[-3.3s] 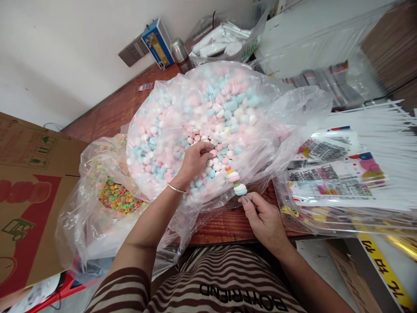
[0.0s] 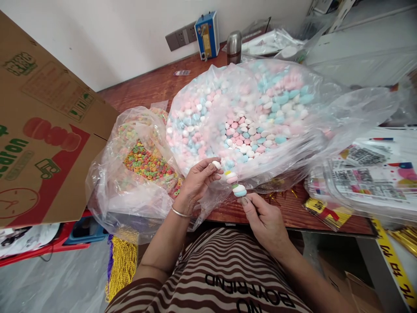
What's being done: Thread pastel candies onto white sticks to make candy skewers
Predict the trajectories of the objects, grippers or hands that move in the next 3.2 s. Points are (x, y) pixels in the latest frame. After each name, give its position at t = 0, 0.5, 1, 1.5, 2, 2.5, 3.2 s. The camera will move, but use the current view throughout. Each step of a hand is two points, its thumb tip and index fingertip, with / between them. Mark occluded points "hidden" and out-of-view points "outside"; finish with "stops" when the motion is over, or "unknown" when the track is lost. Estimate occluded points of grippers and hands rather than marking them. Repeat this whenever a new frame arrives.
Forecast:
white stick with pastel candies: (235, 184) (244, 175) (235, 178) (233, 181) (232, 180) (241, 175) (272, 168)
pink and white candy: (217, 165) (224, 159) hidden hidden hidden hidden hidden
left hand: (218, 165)/(219, 161) (231, 161)/(229, 157) (215, 143)/(224, 146) (218, 147)/(229, 142) (224, 157)/(232, 167) (225, 141)/(237, 142) (243, 152)/(245, 152)
right hand: (244, 201)/(244, 210) (251, 190)/(250, 200) (243, 192)/(244, 204) (240, 194)/(243, 206) (240, 196)/(239, 205) (249, 188)/(249, 199) (278, 182)/(274, 191)

